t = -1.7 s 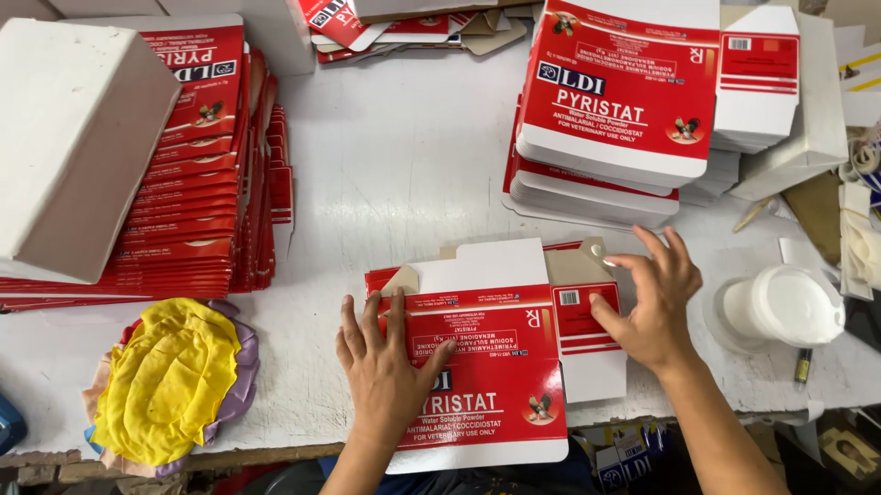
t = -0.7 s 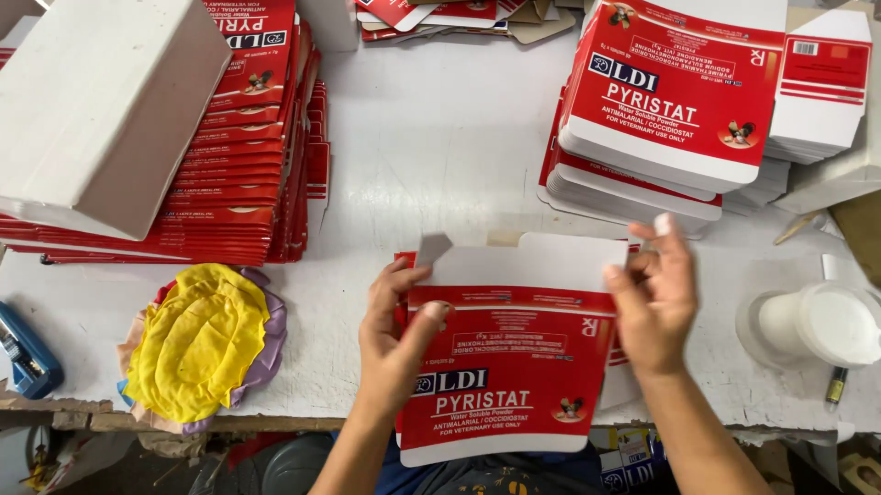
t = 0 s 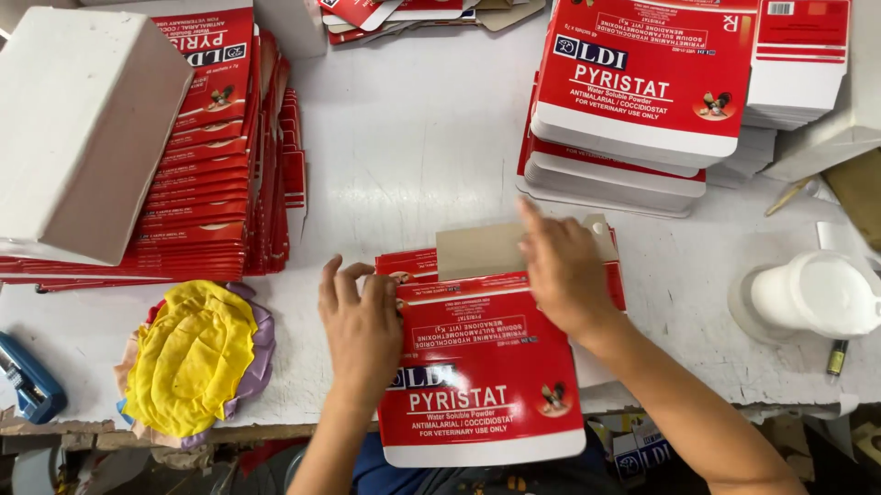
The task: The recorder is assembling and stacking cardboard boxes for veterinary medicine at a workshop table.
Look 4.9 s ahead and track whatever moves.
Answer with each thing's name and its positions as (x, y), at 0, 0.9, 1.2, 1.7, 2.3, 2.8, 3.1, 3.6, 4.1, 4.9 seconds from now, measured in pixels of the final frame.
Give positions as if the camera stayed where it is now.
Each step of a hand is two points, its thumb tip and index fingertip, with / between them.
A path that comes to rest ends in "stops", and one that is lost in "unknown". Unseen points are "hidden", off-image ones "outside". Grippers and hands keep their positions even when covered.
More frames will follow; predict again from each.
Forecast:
red and white Pyristat carton: (485, 351) (506, 374) (490, 365) (493, 360) (492, 358) (480, 390) (480, 390) hidden hidden hidden
red and white Pyristat carton: (672, 52) (672, 52) (672, 52) (672, 52) (676, 49) (573, 236) (504, 338) (472, 367) (488, 344) (497, 337)
left hand: (400, 292)/(400, 289) (466, 308)/(418, 250) (425, 283)/(409, 270) (484, 324)/(485, 289) (481, 323)/(482, 289) (430, 301)/(443, 279) (387, 301)/(403, 314) (345, 304)/(361, 296) (407, 317)/(377, 269) (457, 338)/(393, 276)
right hand: (532, 246)/(524, 198) (648, 257)/(647, 198) (581, 264)/(586, 218) (613, 160)/(655, 71) (647, 149)/(652, 62) (642, 341)/(621, 298) (622, 272)/(660, 198) (616, 299)/(632, 224) (607, 295)/(633, 223) (778, 327)/(828, 298)

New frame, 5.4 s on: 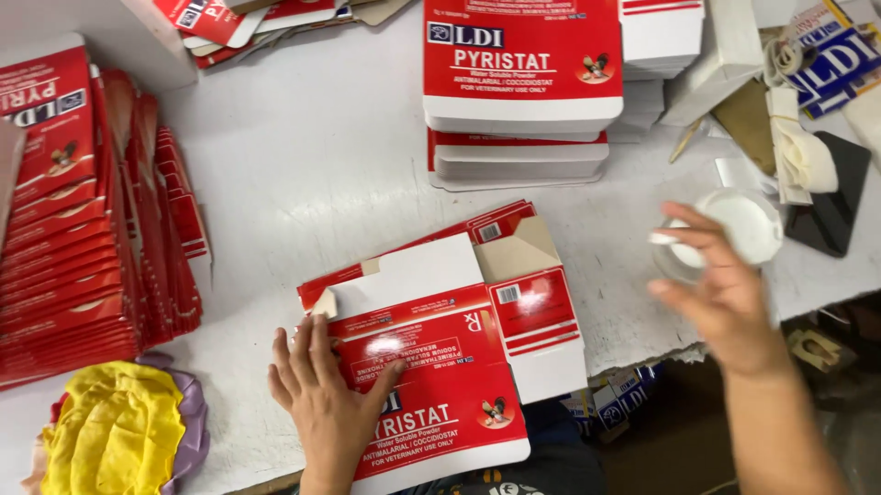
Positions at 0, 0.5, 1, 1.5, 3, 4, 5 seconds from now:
red and white Pyristat carton: (440, 360) (431, 358) (425, 375) (401, 385) (445, 406) (441, 369) hidden
red and white Pyristat carton: (545, 39) (545, 39) (545, 39) (545, 39) (545, 39) (545, 39) (446, 337)
left hand: (400, 365)/(316, 318) (404, 365)/(328, 322) (393, 363)/(305, 330) (333, 371)/(293, 346) (407, 356)/(331, 315) (429, 343)/(426, 310) (319, 339)/(337, 337)
right hand: (652, 287)/(662, 240) (539, 287)/(533, 246) (364, 343)/(322, 313) (497, 277)/(525, 215) (571, 264)/(566, 207) (530, 145)/(548, 18) (584, 265)/(627, 169)

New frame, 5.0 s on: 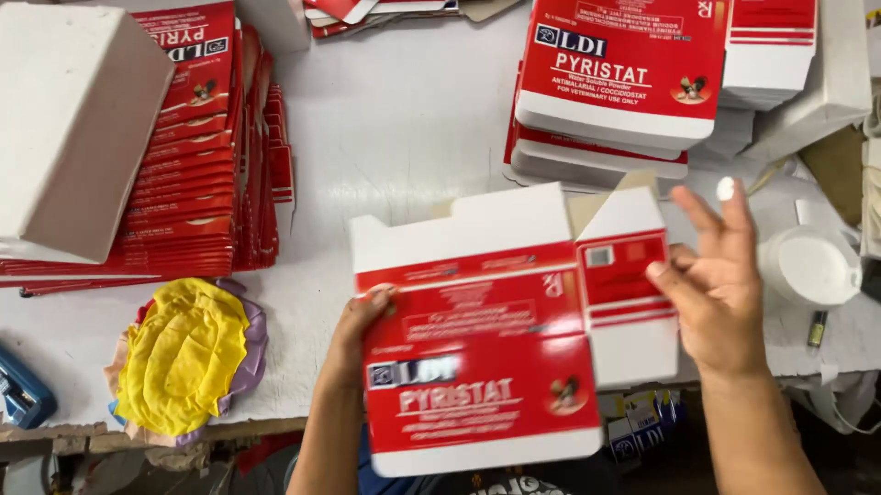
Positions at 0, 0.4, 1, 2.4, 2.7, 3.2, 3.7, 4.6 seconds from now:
red and white Pyristat carton: (502, 323) (491, 363) (502, 333) (496, 344) (494, 350) (483, 363) (486, 358) (488, 348)
left hand: (383, 304)/(398, 306) (381, 302)/(391, 288) (408, 307)/(376, 270) (448, 333)/(386, 299) (394, 319)/(393, 281) (385, 302)/(386, 305) (467, 327)/(402, 270) (452, 316)/(386, 260)
right hand: (656, 275)/(717, 188) (632, 280)/(643, 223) (609, 281)/(641, 212) (507, 288)/(493, 241) (602, 265)/(667, 206) (558, 267)/(565, 213) (520, 339)/(512, 310) (574, 255)/(604, 202)

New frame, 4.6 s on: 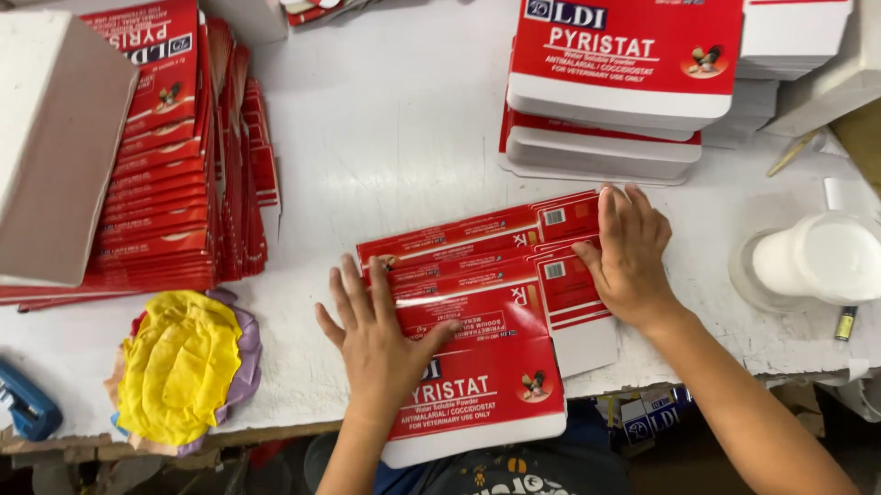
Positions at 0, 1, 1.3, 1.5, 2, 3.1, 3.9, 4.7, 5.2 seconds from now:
red and white Pyristat carton: (485, 351) (485, 350) (484, 352) (515, 330) (515, 330) (515, 330) hidden hidden hidden
red and white Pyristat carton: (654, 30) (637, 25) (725, 9) (286, 372) (467, 278) (538, 368) (501, 343) stops
left hand: (447, 317)/(375, 263) (473, 326)/(469, 288) (469, 327)/(465, 289) (469, 324)/(466, 287) (421, 320)/(435, 304) (419, 303)/(418, 289) (455, 339)/(381, 279) (453, 342)/(383, 286) (456, 343)/(391, 291)
right hand: (573, 248)/(603, 191) (631, 126)/(635, 28) (700, 99)/(694, 57) (445, 419)/(418, 413) (616, 397)/(585, 372) (638, 274)/(628, 225) (747, 259)/(812, 219) (797, 298)/(823, 275) (607, 287)/(615, 232)

